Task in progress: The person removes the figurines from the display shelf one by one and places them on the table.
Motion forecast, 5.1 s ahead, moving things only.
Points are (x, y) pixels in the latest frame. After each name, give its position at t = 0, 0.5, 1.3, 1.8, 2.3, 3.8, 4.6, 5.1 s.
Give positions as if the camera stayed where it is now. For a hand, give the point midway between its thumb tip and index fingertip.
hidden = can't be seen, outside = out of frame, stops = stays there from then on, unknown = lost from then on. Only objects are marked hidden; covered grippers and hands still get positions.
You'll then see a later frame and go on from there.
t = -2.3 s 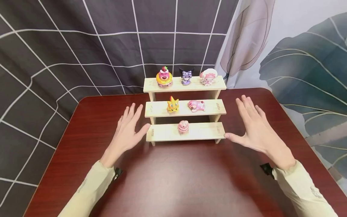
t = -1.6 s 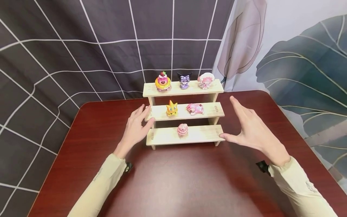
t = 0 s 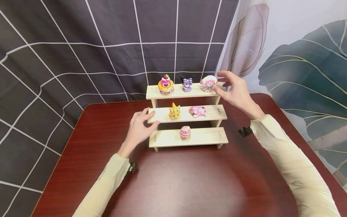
pink and white bonnet figurine: (209, 83) (209, 83) (208, 83) (209, 85) (208, 91) (200, 114) (192, 127) (186, 136)
right hand: (219, 80) (214, 80) (211, 81) (211, 84) (211, 89) (202, 113) (193, 127) (188, 136)

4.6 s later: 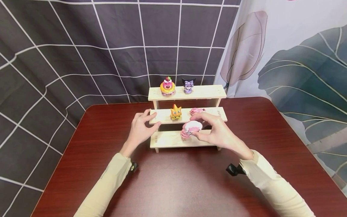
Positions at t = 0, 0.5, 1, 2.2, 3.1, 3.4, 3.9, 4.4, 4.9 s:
pink and white bonnet figurine: (192, 128) (187, 136) (182, 143) (166, 161) (157, 169) (155, 170) stops
right hand: (194, 128) (189, 136) (183, 143) (167, 162) (157, 171) (155, 172) (154, 173) stops

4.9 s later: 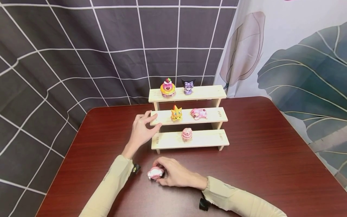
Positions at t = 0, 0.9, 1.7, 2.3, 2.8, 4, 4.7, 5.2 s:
right hand: (157, 176) (175, 156) (194, 118) (199, 103) (200, 94) (193, 84) stops

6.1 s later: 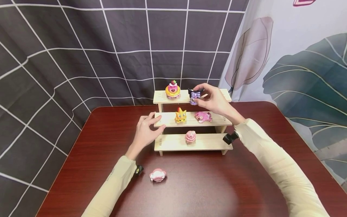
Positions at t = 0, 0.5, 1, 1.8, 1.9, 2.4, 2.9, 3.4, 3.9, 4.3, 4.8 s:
black and purple figurine: (195, 96) (196, 103) (195, 111) (192, 126) (191, 128) (187, 138) (184, 148) (182, 154) (180, 160) (178, 164) (176, 167)
right hand: (197, 96) (198, 103) (197, 110) (193, 125) (192, 128) (188, 138) (185, 148) (183, 155) (182, 160) (179, 166) (178, 169)

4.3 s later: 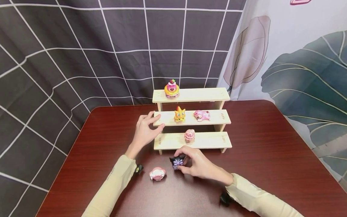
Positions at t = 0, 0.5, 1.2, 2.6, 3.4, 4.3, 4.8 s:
black and purple figurine: (177, 162) (176, 165) (175, 169) stops
right hand: (179, 164) (177, 167) (176, 170) (178, 171) (185, 165) (194, 125) (194, 109)

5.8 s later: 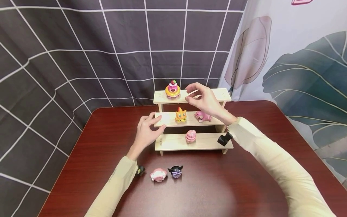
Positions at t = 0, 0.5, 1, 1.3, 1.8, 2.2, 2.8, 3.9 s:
pink bear figurine with yellow ring: (173, 90) (173, 90) (173, 90) (173, 90) (173, 90) (175, 90) (180, 93) (187, 101)
right hand: (189, 95) (184, 90) (178, 87) (175, 87) (175, 88) (177, 88) (182, 92) (190, 100)

